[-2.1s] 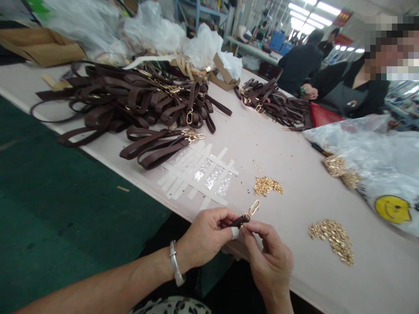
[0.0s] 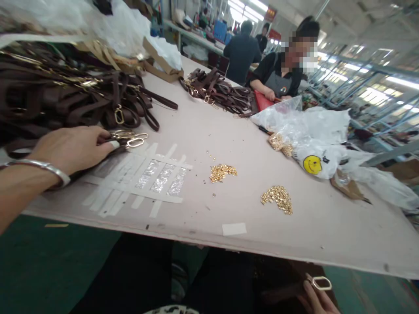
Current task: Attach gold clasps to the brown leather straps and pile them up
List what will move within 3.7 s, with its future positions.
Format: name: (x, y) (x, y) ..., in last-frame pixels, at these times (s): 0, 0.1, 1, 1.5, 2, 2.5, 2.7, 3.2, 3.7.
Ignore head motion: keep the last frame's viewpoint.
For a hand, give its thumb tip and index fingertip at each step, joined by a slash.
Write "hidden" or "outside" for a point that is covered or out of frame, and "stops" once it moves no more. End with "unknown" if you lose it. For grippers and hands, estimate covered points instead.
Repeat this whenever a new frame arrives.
brown leather strap with gold clasp: hidden hidden (95, 193) (150, 205) (182, 207) (184, 209) (186, 212) (182, 201) (185, 211)
left hand: (114, 145)/(109, 145) (111, 145)/(107, 146) (127, 169)/(139, 165) (156, 214)/(167, 195) (185, 215)/(195, 203) (185, 216)/(199, 201) (186, 218)/(198, 205) (179, 207)/(187, 196) (192, 222)/(197, 206)

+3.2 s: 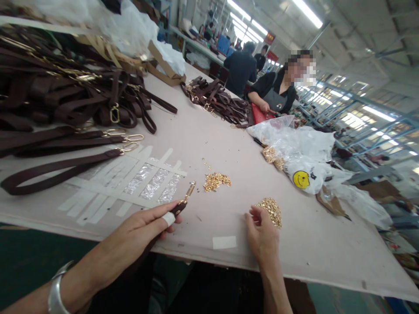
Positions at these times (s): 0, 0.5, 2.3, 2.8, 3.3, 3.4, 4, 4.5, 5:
brown leather strap with gold clasp: (175, 210) (178, 222) hidden hidden hidden hidden hidden hidden hidden
brown leather strap with gold clasp: (62, 172) (62, 172) (62, 172) (62, 172) (106, 159) (114, 160) (159, 206) (173, 222) (180, 231)
left hand: (172, 217)/(181, 204) (185, 235)/(191, 217) unknown
right hand: (246, 215)/(248, 209) (258, 215)/(257, 212) unknown

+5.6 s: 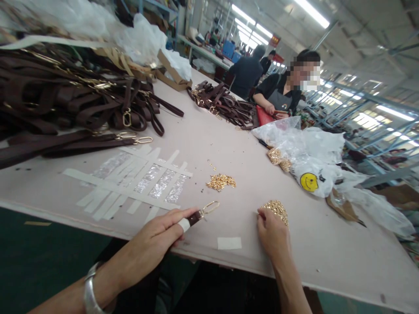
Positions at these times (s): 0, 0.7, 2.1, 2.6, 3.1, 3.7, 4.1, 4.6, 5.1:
brown leather strap with gold clasp: (41, 147) (41, 147) (41, 147) (41, 147) (50, 156) (120, 187) (135, 195) (145, 203) (155, 215)
left hand: (188, 225)/(200, 211) (192, 229)/(198, 227) unknown
right hand: (263, 217)/(259, 213) (218, 233)/(219, 226) unknown

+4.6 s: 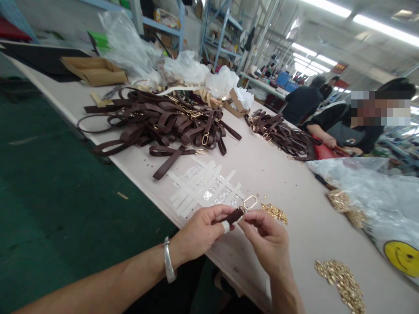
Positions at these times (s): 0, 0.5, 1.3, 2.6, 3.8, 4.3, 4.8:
brown leather strap with gold clasp: (232, 217) (234, 230) hidden (243, 243) hidden hidden hidden
brown leather strap with gold clasp: (170, 162) (170, 162) (170, 162) (170, 162) (170, 162) (182, 163) (195, 164)
left hand: (233, 228)/(244, 215) (225, 236)/(242, 225) unknown
right hand: (242, 222)/(244, 220) (241, 234)/(241, 233) (325, 270)/(318, 258) (253, 256)/(254, 256) unknown

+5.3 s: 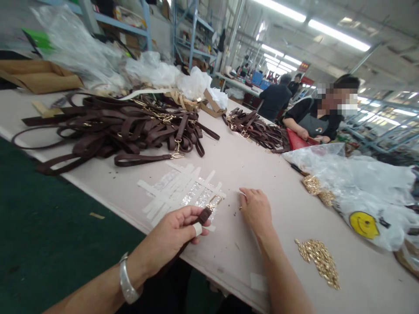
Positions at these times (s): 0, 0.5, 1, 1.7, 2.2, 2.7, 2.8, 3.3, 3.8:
brown leather strap with gold clasp: (200, 219) (205, 215) (213, 224) (216, 241) (220, 235) (223, 241) (224, 240) (228, 239) (224, 243)
left hand: (207, 226)/(210, 215) (209, 226)/(213, 213) (215, 235)/(224, 218) (211, 249)/(227, 232) (220, 245)/(224, 229) (227, 258)/(233, 242) (228, 256)/(231, 243) (233, 255)/(236, 245) (223, 253)/(234, 245)
right hand: (244, 195)/(240, 192) (241, 195)/(238, 197) (225, 230)/(224, 228) (222, 242)/(227, 244) (298, 239)/(294, 233) (299, 241)/(296, 241) (293, 240)/(291, 240) (244, 252)/(246, 246) (235, 251)/(232, 248)

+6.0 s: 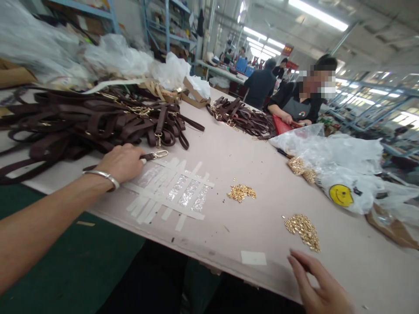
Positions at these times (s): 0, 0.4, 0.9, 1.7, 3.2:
brown leather strap with gold clasp: (145, 158) (152, 170) (180, 205) (202, 226) (210, 228)
left hand: (146, 158)/(143, 158) (152, 176)/(155, 176) (187, 212)/(194, 202) (203, 235)/(219, 217) (216, 241)/(220, 231)
right hand: (281, 254)/(280, 244) (238, 187)/(233, 183) (232, 188)/(234, 188) (211, 230)/(214, 231) (243, 235)/(246, 230)

